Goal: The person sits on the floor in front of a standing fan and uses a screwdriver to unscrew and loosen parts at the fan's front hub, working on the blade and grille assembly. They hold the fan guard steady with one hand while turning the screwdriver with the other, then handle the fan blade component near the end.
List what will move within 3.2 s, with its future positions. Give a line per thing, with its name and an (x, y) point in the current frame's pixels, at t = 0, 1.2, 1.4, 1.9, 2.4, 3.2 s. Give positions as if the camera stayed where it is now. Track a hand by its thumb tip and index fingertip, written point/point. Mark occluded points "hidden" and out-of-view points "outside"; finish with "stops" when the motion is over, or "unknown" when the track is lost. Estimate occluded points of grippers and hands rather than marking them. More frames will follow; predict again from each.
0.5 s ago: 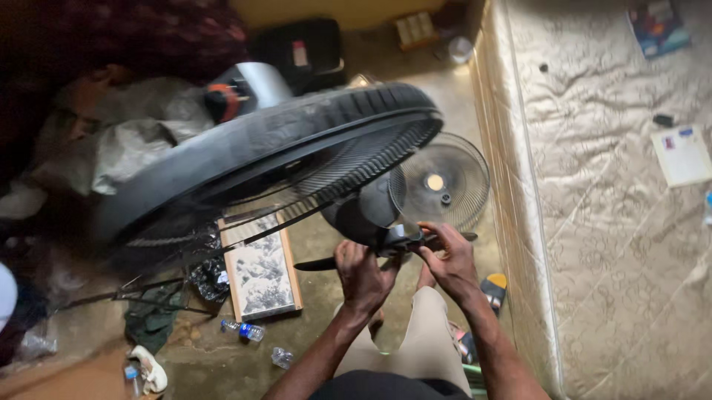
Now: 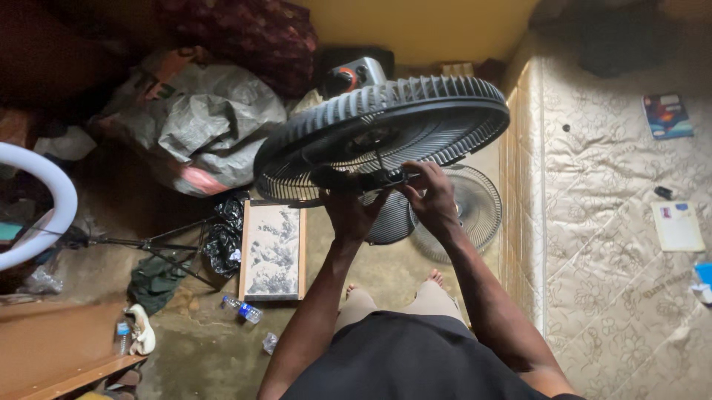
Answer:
black fan blade: (385, 181) (385, 176) (385, 171) (392, 171) (391, 170) (385, 155)
left hand: (391, 189)/(363, 175) (394, 183)/(370, 166) (396, 179)/(368, 159) (403, 182)/(386, 165) (399, 178)/(383, 163) (394, 163)/(373, 153)
right hand: (399, 188)/(403, 164) (399, 180)/(403, 158) (400, 174)/(405, 154) (405, 175)/(409, 156) (401, 174)/(404, 152) (402, 157)/(402, 135)

